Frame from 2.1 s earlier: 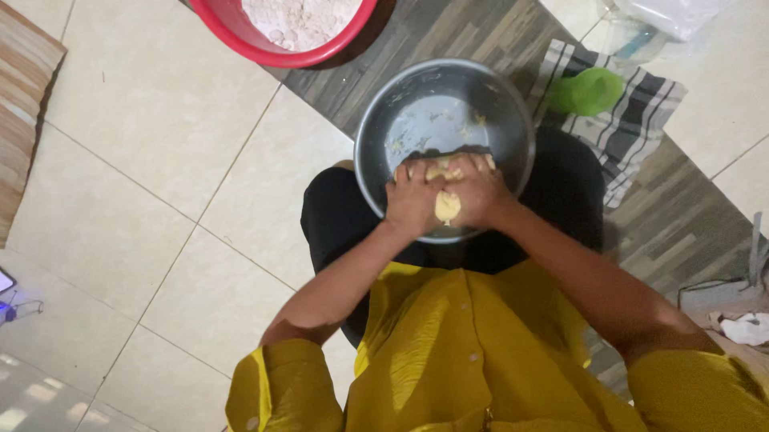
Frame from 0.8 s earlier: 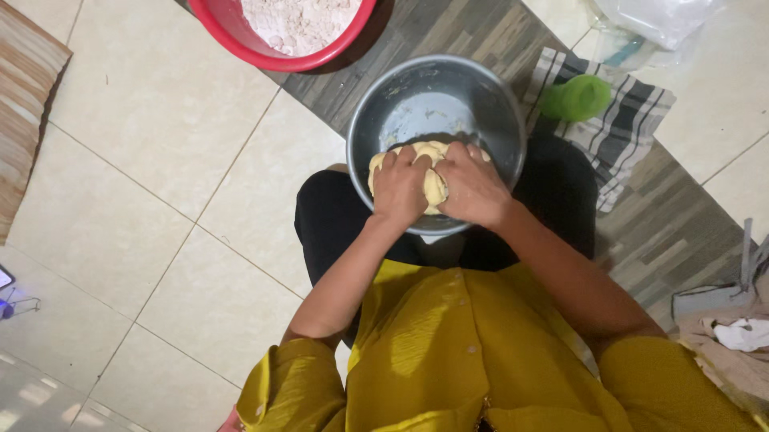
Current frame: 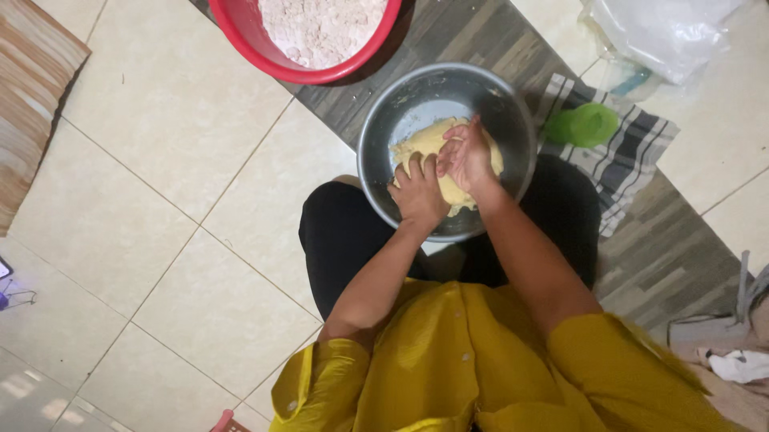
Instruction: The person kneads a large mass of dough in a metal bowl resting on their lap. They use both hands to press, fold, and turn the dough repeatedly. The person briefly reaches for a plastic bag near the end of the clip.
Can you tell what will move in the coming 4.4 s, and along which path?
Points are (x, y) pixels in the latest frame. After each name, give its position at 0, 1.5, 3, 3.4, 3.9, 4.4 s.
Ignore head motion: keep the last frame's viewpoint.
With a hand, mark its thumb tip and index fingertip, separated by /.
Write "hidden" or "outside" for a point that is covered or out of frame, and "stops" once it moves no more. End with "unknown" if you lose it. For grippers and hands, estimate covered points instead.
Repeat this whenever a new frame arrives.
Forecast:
yellow dough mass: (447, 162) (441, 202) (436, 196) (441, 145) (443, 159) (437, 176)
left hand: (443, 201)/(430, 150) (435, 231)/(443, 170) (437, 194)/(435, 170) (440, 199)/(446, 172) (432, 182)/(433, 149) (423, 163)/(432, 144)
right hand: (479, 117)/(448, 135) (446, 216)/(445, 178) (447, 204)/(453, 183) (472, 147)/(477, 144) (469, 133)/(453, 163) (442, 193)/(458, 148)

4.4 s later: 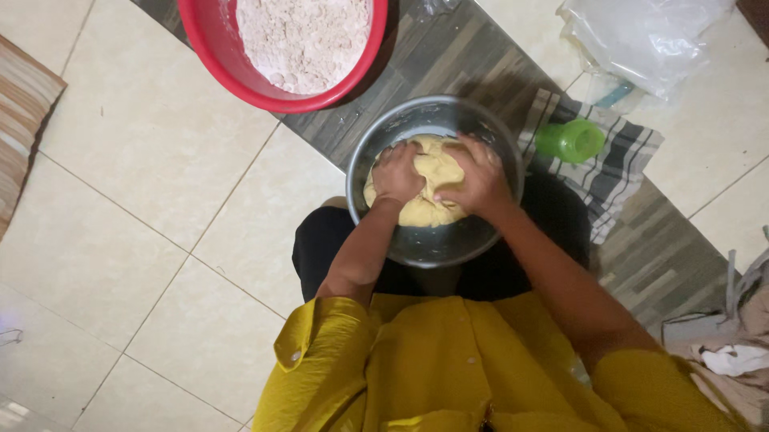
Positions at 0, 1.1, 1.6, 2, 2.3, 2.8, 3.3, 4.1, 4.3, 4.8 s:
yellow dough mass: (427, 180) (430, 201) (425, 189) (421, 191) (425, 166) (431, 191) (431, 222) (439, 236) (433, 206) (425, 202)
left hand: (413, 169)/(420, 149) (428, 236)/(429, 190) (421, 204)/(421, 202) (413, 192)/(421, 183) (410, 172)/(425, 143) (429, 205)/(413, 163) (436, 230)/(436, 208) (435, 221)/(428, 176) (423, 219)/(421, 184) (431, 215)/(411, 174)
right hand: (433, 196)/(445, 151) (454, 226)/(455, 206) (457, 152)/(429, 183) (466, 156)/(437, 168) (458, 139)/(455, 138) (428, 188)/(429, 159) (440, 237)/(443, 221) (441, 224)/(439, 200) (449, 236)/(445, 215) (456, 161)/(432, 173)

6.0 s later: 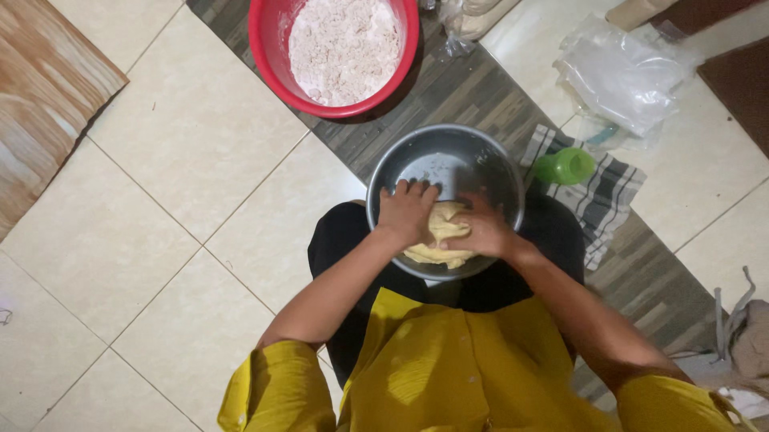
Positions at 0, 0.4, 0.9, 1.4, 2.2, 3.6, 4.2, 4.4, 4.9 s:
yellow dough mass: (440, 234) (430, 214) (430, 224) (435, 205) (432, 197) (442, 179) (442, 172) (440, 170) (446, 173)
left hand: (431, 248)/(433, 198) (422, 229)/(424, 196) (422, 209)/(414, 173) (435, 233)/(440, 189) (422, 212)/(421, 202) (440, 193)/(421, 161) (435, 212)/(429, 164) (434, 214)/(429, 165) (441, 206)/(434, 164)
right hand: (447, 243)/(452, 222) (427, 227)/(433, 205) (424, 210)/(431, 188) (454, 233)/(451, 221) (430, 175)/(422, 161) (452, 160)/(451, 137) (449, 200)/(438, 182) (449, 201)/(447, 189) (438, 213)/(439, 196)

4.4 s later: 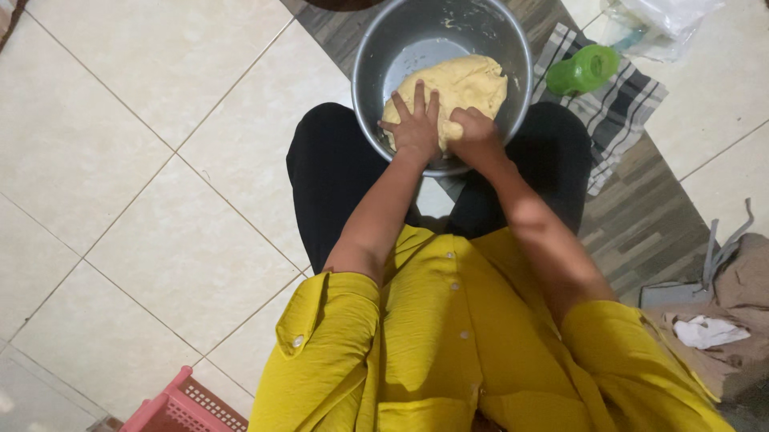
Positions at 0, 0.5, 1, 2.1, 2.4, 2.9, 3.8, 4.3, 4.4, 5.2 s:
yellow dough mass: (447, 100) (454, 104) (462, 90) (456, 112) (457, 110) (456, 122) (440, 122) (440, 122) (440, 122) (434, 125)
left hand: (435, 152)/(435, 93) (444, 143)/(442, 92) (449, 154)/(440, 106) (449, 166)/(444, 111) (455, 136)/(441, 86) (435, 105)/(423, 80) (514, 154)/(524, 116) (500, 112)/(524, 93) (499, 114)/(525, 97) (465, 94)/(468, 68)
right hand: (454, 139)/(453, 124) (444, 155)/(447, 135) (406, 126)/(400, 113) (438, 102)/(437, 91) (454, 134)/(454, 117) (477, 105)/(481, 96) (445, 114)/(454, 81) (447, 101)/(456, 80) (449, 93)/(457, 77) (468, 95)/(472, 81)

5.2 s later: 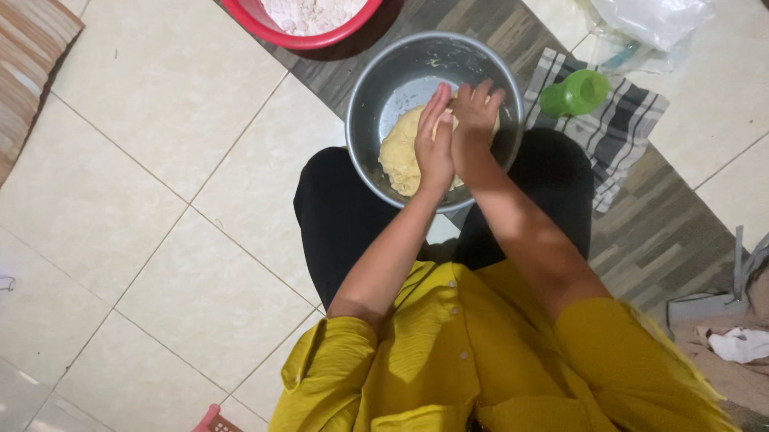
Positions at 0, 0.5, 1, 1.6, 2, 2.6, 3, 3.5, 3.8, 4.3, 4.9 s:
yellow dough mass: (430, 145) (445, 141) (449, 133) (446, 152) (486, 229) stops
metal bowl: (435, 122) (435, 122) (435, 122) (445, 131) (446, 171) (455, 188) (462, 189) (463, 182) (462, 178) (464, 172) (469, 195)
left hand: (449, 115)/(450, 91) (402, 91)/(408, 112) (378, 89)/(392, 83) (448, 55)/(449, 40) (456, 36)/(477, 26) (446, 30)/(477, 39) (445, 26)/(472, 51) (433, 28)/(457, 47) (434, 24)/(461, 47) (441, 32)/(467, 46) (449, 86)/(455, 63)
right hand: (458, 113)/(461, 99) (451, 125)/(451, 124) (412, 123)/(412, 111) (455, 124)/(479, 110) (483, 117)/(502, 120) (394, 156)/(396, 143) (451, 110)/(467, 106) (427, 135)/(437, 120) (437, 119)/(446, 95) (396, 179)/(384, 176) (403, 202)/(384, 199)

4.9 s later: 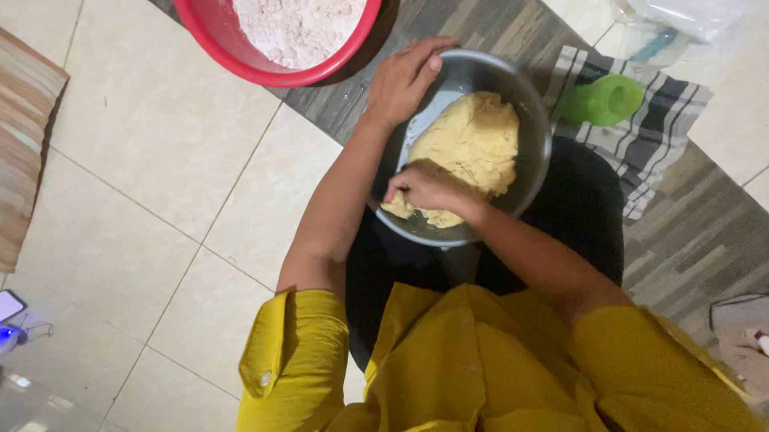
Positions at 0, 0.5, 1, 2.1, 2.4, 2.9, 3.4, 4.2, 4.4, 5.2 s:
yellow dough mass: (466, 152) (460, 154) (462, 159) (459, 182) (465, 201) (454, 156) (452, 125) (453, 169) (457, 186) (440, 221)
left hand: (437, 53)/(444, 33) (425, 85)/(434, 78) (482, 125)/(464, 90) (440, 172)/(439, 138) (443, 155)/(441, 125) (445, 211)/(455, 181) (446, 183)/(443, 132) (445, 170)/(451, 126) (445, 195)/(459, 146) (432, 184)/(423, 131)
right hand: (407, 190)/(387, 190) (513, 139)/(507, 126) (470, 190)/(469, 178) (448, 187)/(449, 165) (448, 171)/(447, 143) (470, 185)/(473, 184) (472, 126)/(468, 148) (459, 111)/(468, 95) (460, 136)/(475, 112) (441, 181)/(447, 156)

